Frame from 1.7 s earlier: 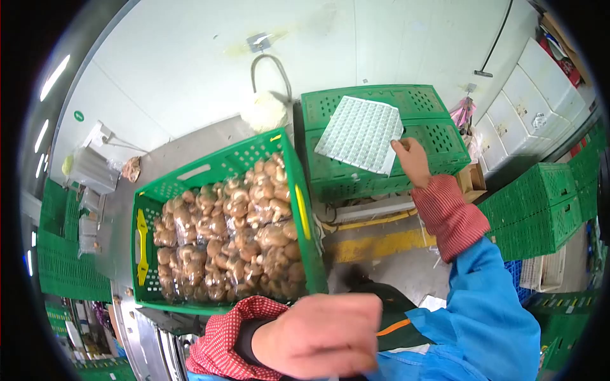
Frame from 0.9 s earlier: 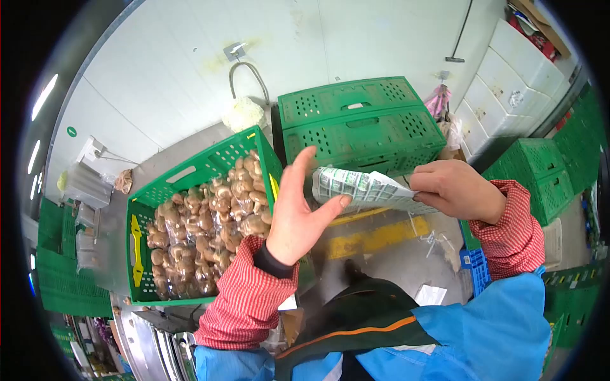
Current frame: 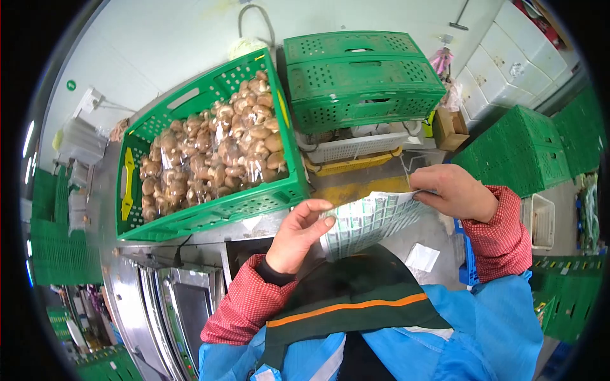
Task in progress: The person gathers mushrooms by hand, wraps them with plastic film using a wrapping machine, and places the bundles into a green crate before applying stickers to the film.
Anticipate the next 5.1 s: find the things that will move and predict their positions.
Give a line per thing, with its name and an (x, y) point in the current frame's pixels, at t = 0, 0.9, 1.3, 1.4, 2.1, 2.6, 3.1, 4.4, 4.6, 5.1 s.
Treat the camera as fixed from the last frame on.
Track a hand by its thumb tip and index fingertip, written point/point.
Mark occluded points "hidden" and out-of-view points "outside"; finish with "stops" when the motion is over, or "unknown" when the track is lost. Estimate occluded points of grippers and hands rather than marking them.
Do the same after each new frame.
sheet of green and white stickers: (368, 221) (334, 209) (333, 208) (337, 208) (347, 223) (332, 228) (320, 222) (267, 260) (263, 259) (226, 271)
left hand: (328, 217)/(330, 208) (299, 208)/(301, 195) (305, 210)/(299, 191) (305, 214)/(300, 197) (310, 239)/(310, 222) (306, 228)/(305, 222) (306, 220)/(302, 209) (258, 249)/(255, 242) (243, 255)/(242, 250) (213, 256)/(216, 252)
right hand: (420, 199)/(422, 189) (385, 190)/(386, 182) (386, 190)/(387, 183) (387, 192)/(388, 185) (385, 207)/(386, 199) (362, 214)/(363, 208) (346, 211)/(349, 202) (279, 240)/(279, 228) (287, 242)/(288, 233) (243, 244)/(238, 237)

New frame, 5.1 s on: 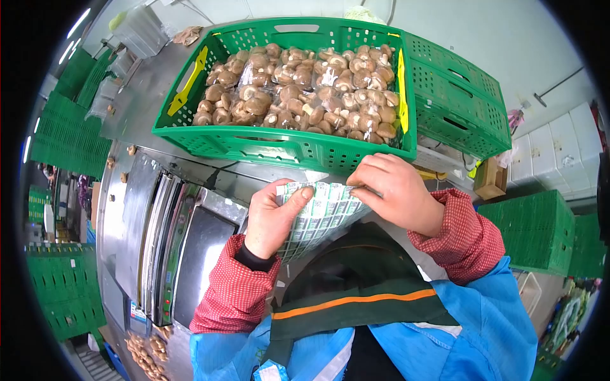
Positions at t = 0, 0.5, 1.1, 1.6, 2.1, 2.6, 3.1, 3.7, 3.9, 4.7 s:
sheet of green and white stickers: (319, 213) (328, 180) (323, 151) (313, 141) (278, 159) (300, 164) (285, 161) (224, 179) (217, 181) (239, 174)
small green and white sticker: hidden (349, 120) (332, 43) hidden hidden hidden hidden hidden hidden hidden
left hand: (310, 192)/(309, 189) (281, 162)/(284, 159) (278, 143)/(276, 144) (274, 136)/(276, 137) (270, 141)/(272, 140) (254, 160)/(255, 163) (242, 162)/(244, 163) (194, 160)/(210, 160) (193, 160)/(209, 160) (200, 171)/(211, 172)
right hand: (360, 192)/(359, 184) (359, 109)/(358, 102) (340, 41)/(338, 38) (299, 110)/(296, 106) (296, 139)/(299, 133) (296, 47)/(300, 42) (252, 46)/(247, 39) (205, 153)/(207, 143) (200, 157)/(197, 149) (225, 55)/(226, 51)

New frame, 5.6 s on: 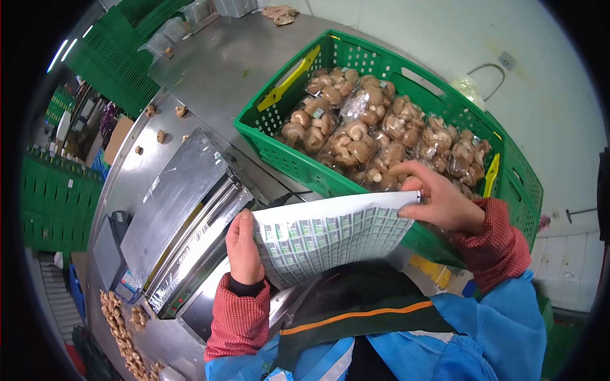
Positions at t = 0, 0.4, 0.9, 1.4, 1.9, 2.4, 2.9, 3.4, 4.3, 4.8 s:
sheet of green and white stickers: (329, 236) (362, 255) (371, 263) (395, 268) (400, 248) (398, 245) (406, 251) (412, 252) (414, 248) (421, 247)
left hand: (248, 214)/(259, 217) (283, 245)/(275, 229) (277, 245)/(280, 235) (307, 253)/(300, 227) (323, 236)/(315, 212) (321, 231)/(316, 217) (340, 217)/(334, 213) (386, 230)/(377, 222) (377, 222)/(369, 215) (371, 213)/(365, 210)
right hand: (403, 212)/(395, 175) (437, 212)/(438, 200) (438, 251)/(441, 223) (458, 248)/(458, 219) (460, 237)/(462, 226) (458, 231)/(460, 226) (469, 229)/(469, 222) (435, 241)/(440, 219) (442, 228)/(447, 215) (456, 237)/(459, 223)

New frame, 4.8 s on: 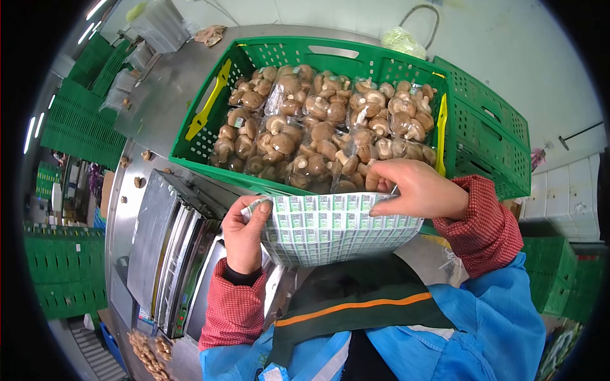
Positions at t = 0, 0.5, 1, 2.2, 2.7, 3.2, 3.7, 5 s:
sheet of green and white stickers: (334, 227) (356, 214) (350, 225) (330, 220) (332, 222) (319, 230) (304, 237) (311, 228)
left hand: (267, 205)/(266, 204) (336, 206)/(329, 173) (328, 205)/(320, 198) (300, 210)/(297, 207) (303, 205)/(302, 207) (297, 207)/(293, 205) (288, 210)/(285, 209) (294, 203)/(288, 203)
right hand: (377, 206)/(382, 189) (389, 203)/(389, 191) (389, 192)/(392, 192) (361, 177)/(358, 175) (360, 175)/(360, 175) (356, 189)/(351, 178) (340, 190)/(338, 183) (324, 189)/(318, 178)

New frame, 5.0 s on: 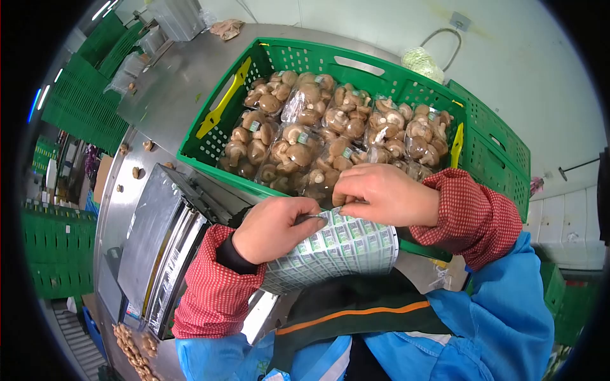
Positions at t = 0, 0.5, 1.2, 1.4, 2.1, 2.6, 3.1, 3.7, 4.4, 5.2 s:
sheet of green and white stickers: (334, 250) (367, 260) (390, 260) (463, 244) hidden hidden hidden hidden hidden hidden
clear tray of mushrooms: hidden hidden hidden hidden (154, 334) (154, 334) (153, 333) (173, 352) (130, 272) (130, 274)
small green and white sticker: hidden (409, 178) (445, 181) (456, 183) hidden hidden hidden hidden hidden hidden
left hand: (318, 224)/(311, 222) (344, 239)/(336, 242) (364, 243)/(358, 242) (413, 228)/(412, 199) (332, 286)/(329, 279) (165, 355)/(167, 351) (160, 335)/(161, 333) (180, 367)/(176, 364) (133, 297)/(129, 290) (148, 324)/(144, 319)
right hand: (350, 212)/(345, 200) (407, 172)/(413, 169) (435, 212)/(430, 177) (458, 222)/(452, 210) (510, 142)/(513, 140) (151, 277)/(144, 270) (146, 339)/(145, 336) (168, 337)/(170, 336) (132, 249)/(136, 245) (163, 274)/(160, 273)

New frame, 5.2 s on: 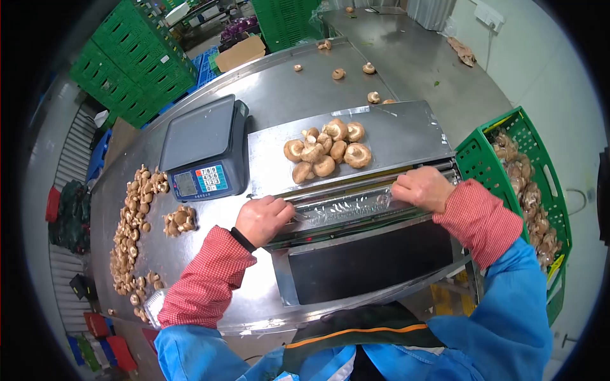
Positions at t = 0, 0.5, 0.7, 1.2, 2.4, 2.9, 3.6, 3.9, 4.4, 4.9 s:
clear tray of mushrooms: (327, 150) (327, 150) (327, 150) (333, 167) (362, 306) (367, 312) (388, 298) (512, 202) (507, 142) hidden
clear plastic wrapping film: (343, 207) (320, 126) (327, 154) (334, 173) (363, 305) (367, 310) (376, 293) (495, 199) (506, 142) hidden
left hand: (280, 217)/(286, 208) (256, 100)/(259, 102) (288, 138)/(286, 138) (283, 156)/(287, 163) (275, 310)/(279, 320) (348, 313)/(354, 306) (349, 302)/(362, 287) (490, 237)/(483, 205) (426, 242)/(427, 233) (191, 239)/(199, 236)
right hand: (406, 193)/(406, 189) (371, 77)/(374, 81) (352, 117)/(361, 118) (364, 130)/(360, 142) (447, 258)/(446, 270) (371, 311)/(367, 299) (413, 320)/(402, 295) (532, 198)/(519, 187) (513, 145)/(518, 147) (306, 141)/(302, 134)

